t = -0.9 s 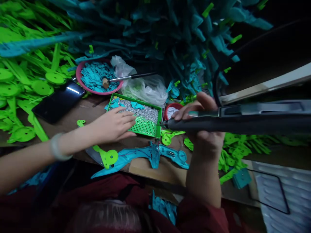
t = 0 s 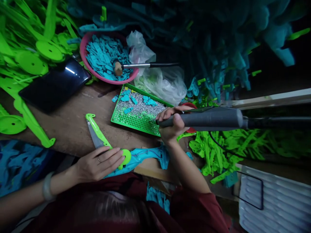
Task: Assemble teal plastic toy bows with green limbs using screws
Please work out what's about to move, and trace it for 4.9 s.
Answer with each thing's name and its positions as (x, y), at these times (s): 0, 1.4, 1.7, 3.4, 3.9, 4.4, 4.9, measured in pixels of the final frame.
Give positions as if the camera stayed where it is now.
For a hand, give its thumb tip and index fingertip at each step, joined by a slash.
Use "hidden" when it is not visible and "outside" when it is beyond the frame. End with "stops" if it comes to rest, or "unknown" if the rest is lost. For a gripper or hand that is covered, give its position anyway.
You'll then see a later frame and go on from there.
dark grey electric screwdriver: (204, 119) (210, 164) (201, 125) hidden (199, 116) (128, 112) (114, 121)
teal toy bow with green limb: (138, 157) (134, 158) (139, 162) (140, 164) (143, 162) (138, 169) (137, 168)
left hand: (111, 165)/(122, 160) (113, 164)/(123, 159) (116, 169)/(127, 163) (118, 173)/(127, 167) (124, 171)/(132, 165) (126, 173)/(130, 165) (125, 170)/(129, 165)
right hand: (177, 114)/(179, 109) (162, 133)/(148, 128) (175, 114)/(175, 106) unknown

